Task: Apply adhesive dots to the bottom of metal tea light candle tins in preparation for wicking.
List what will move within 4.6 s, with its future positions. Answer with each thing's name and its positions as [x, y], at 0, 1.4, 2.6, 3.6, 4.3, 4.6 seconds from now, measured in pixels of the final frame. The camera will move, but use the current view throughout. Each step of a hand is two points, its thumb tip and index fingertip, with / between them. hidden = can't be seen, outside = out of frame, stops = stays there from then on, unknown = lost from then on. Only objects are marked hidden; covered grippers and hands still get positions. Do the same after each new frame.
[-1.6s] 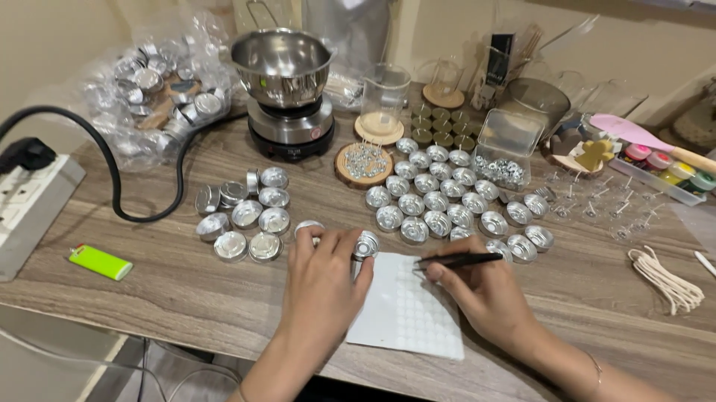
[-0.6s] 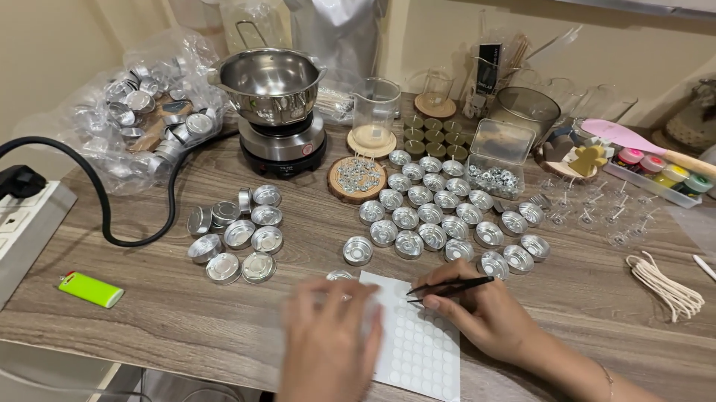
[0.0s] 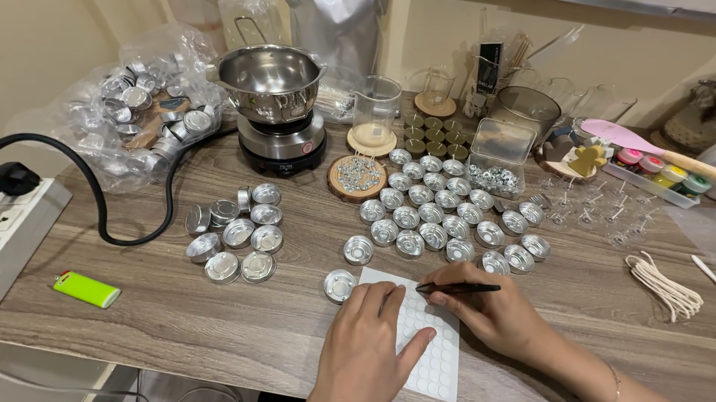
black tweezers: [459, 288] [384, 258] [476, 227] [467, 286] [486, 275] [418, 286]
white sheet of adhesive dots: [414, 333] [404, 333] [404, 333] [404, 333] [414, 333] [403, 348]
silver tea light tin: [340, 286] [333, 269] [324, 243] stops
silver tea light tin: [266, 238] [266, 238] [266, 238] [346, 285] stops
left hand: [428, 336]/[394, 291] [343, 290]/[327, 249] [329, 270]/[309, 230] [361, 303]/[354, 278] [421, 343]/[396, 304] [357, 308]/[323, 267]
right hand: [436, 299]/[439, 285] [363, 271]/[363, 258] [442, 242]/[446, 230] [444, 301]/[448, 288] [457, 285]/[457, 274] [391, 292]/[394, 280]

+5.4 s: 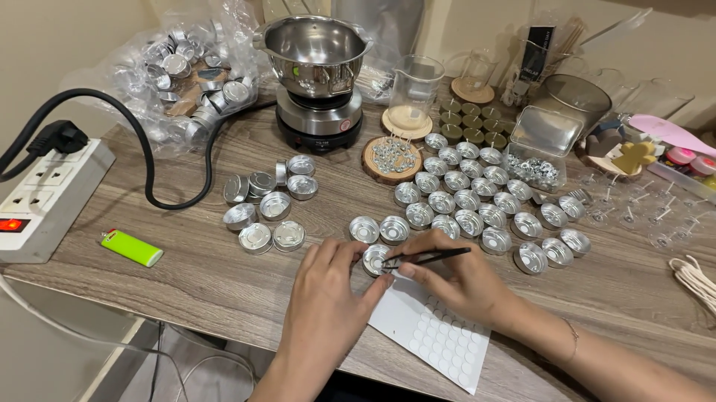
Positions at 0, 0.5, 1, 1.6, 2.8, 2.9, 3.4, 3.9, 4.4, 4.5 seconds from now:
black tweezers: [427, 256] [465, 264] [522, 276] [535, 295] [518, 285] [521, 279] [532, 290] [529, 296] [555, 273] [534, 272]
white sheet of adhesive dots: [432, 329] [407, 306] [466, 331] [466, 331] [466, 331] [466, 331] [478, 335] [480, 325] [465, 320] [465, 320]
silver tea light tin: [378, 259] [358, 229] stops
silver tea light tin: [289, 234] [289, 234] [300, 242] [419, 255] [417, 253] [415, 253] [415, 252] [415, 252] [422, 257] [416, 254]
left hand: [384, 281]/[358, 245] [362, 254]/[338, 216] [305, 257]/[296, 225] [420, 273]/[415, 238] [426, 268]/[400, 209] [424, 271]/[400, 212] [485, 325]/[464, 289] [480, 312]/[460, 279] [461, 280]/[448, 244] [444, 286]/[424, 232]
right hand: [403, 269]/[408, 257] [439, 280]/[437, 267] [496, 295]/[491, 276] [519, 315]/[506, 301] [508, 300]/[497, 288] [511, 295]/[500, 283] [508, 302]/[508, 290] [500, 302]/[506, 288] [526, 278]/[527, 263] [504, 276]/[505, 261]

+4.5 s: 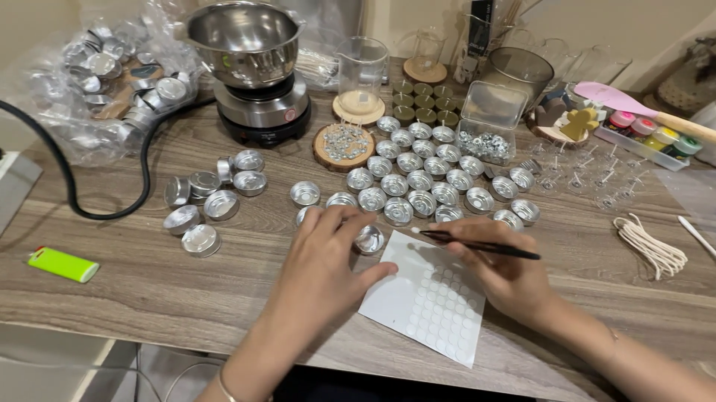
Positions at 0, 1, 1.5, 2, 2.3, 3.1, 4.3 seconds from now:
black tweezers: [481, 245] [404, 225] [457, 203] [471, 202] [469, 203] [475, 209] [460, 251]
silver tea light tin: [368, 239] [365, 227] [353, 246] stops
silver tea light tin: [220, 204] [220, 204] [220, 204] [220, 204] [209, 206] [278, 213] [331, 250]
left hand: [394, 268]/[372, 216] [375, 251]/[364, 212] [351, 239]/[338, 212] [296, 227]/[291, 218] [209, 248]/[197, 226] [284, 244]/[273, 235] [360, 275]/[346, 236]
right hand: [454, 251]/[454, 236] [388, 239]/[387, 225] [437, 218]/[434, 209] [447, 212]/[450, 195] [443, 215]/[446, 199] [446, 219]/[443, 211] [448, 262]/[436, 253]

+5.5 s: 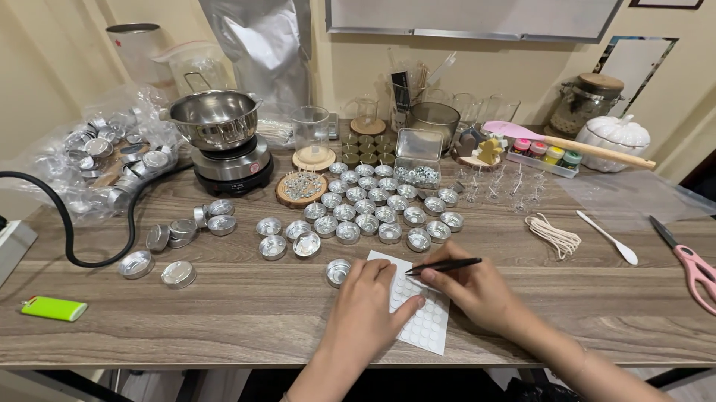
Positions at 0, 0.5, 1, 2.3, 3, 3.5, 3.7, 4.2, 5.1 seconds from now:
black tweezers: [445, 266] [439, 269] [428, 254] [385, 236] [346, 253] [328, 273] [326, 267] [316, 274] [330, 242]
silver tea light tin: [338, 271] [338, 271] [340, 273] [335, 259] [336, 251] [311, 260] [311, 258] [316, 256] [324, 252]
left hand: [420, 302]/[388, 266] [419, 302]/[388, 266] [374, 284]/[357, 244] [341, 277]/[329, 244] [302, 251]/[300, 245] [300, 253]/[299, 252] [296, 247]/[294, 241] [299, 248]/[293, 242] [260, 234]/[256, 231]
right hand: [426, 277]/[427, 270] [420, 280]/[418, 272] [409, 263]/[407, 256] [366, 249]/[366, 244] [353, 257]/[339, 246] [337, 272]/[323, 267] [337, 271]/[320, 263] [332, 273]/[332, 269] [333, 258]/[334, 245]

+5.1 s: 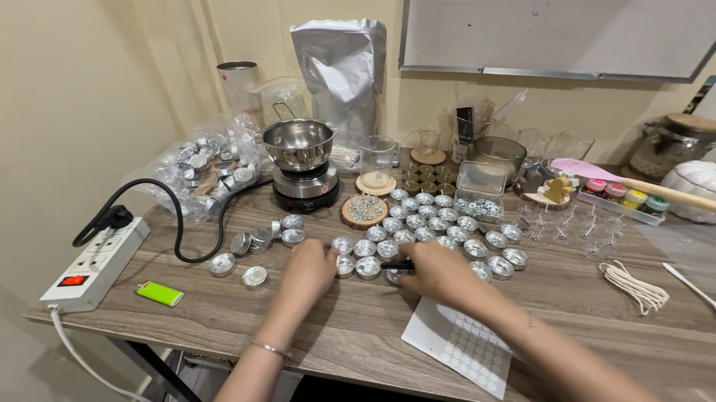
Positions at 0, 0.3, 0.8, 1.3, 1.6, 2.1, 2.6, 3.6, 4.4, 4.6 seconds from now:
black tweezers: [398, 265] [398, 255] [503, 236] [536, 275] [524, 288] [534, 295] [512, 313] [445, 281] [439, 271] [468, 263]
white sheet of adhesive dots: [459, 341] [459, 341] [459, 341] [459, 341] [459, 341] [459, 341] [473, 338] [467, 342] stops
silver tea light tin: [255, 277] [259, 276] [265, 275] [417, 297] [462, 282] [416, 277] [413, 282] [411, 284] [412, 281] [413, 274]
left hand: [335, 249]/[330, 246] [285, 256]/[282, 250] [280, 281]/[266, 264] [412, 304]/[406, 284] [430, 298]/[429, 277] [412, 289]/[413, 279] [482, 345]/[462, 309] [408, 303]/[405, 286] [406, 296]/[402, 284] [395, 278]/[388, 260]
right hand: [401, 280]/[402, 268] [397, 264]/[398, 259] [479, 242]/[478, 244] [533, 266]/[507, 281] [504, 301]/[494, 296] [514, 309]/[507, 299] [494, 328]/[490, 316] [429, 293]/[424, 281] [426, 284]/[423, 276] [448, 282]/[441, 273]

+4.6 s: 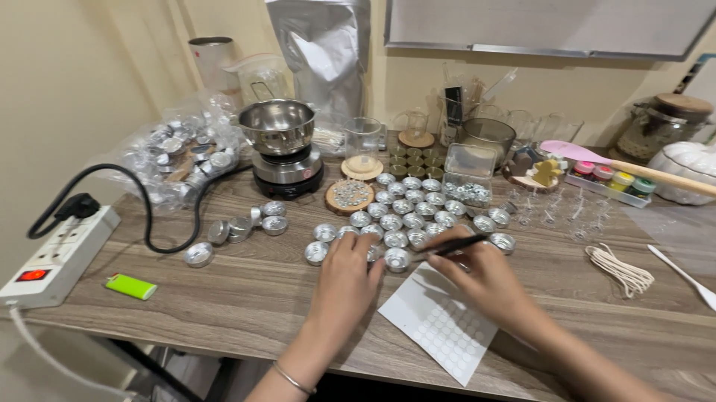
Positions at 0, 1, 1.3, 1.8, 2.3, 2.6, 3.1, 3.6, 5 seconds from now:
black tweezers: [453, 245] [498, 274] [502, 275] [493, 276] [516, 278] [455, 267] [449, 266] [522, 264] [518, 276]
white sheet of adhesive dots: [439, 320] [439, 320] [439, 320] [439, 320] [466, 339] stops
silver tea light tin: [274, 224] [286, 221] [281, 219] [429, 288] [436, 296] [435, 299] [430, 297] [434, 286] [445, 285]
left hand: [378, 261]/[372, 243] [297, 227]/[287, 208] [298, 229]/[293, 218] [440, 311]/[423, 283] [454, 317]/[431, 271] [452, 327]/[433, 284] [444, 328]/[424, 286] [448, 317]/[427, 269] [465, 319]/[445, 272]
right hand: [432, 264]/[426, 255] [478, 291]/[470, 279] [482, 290]/[474, 278] [480, 292]/[473, 282] [503, 289]/[494, 282] [447, 288]/[449, 289] [439, 291]/[438, 289] [511, 261]/[491, 284] [486, 284]/[483, 279]

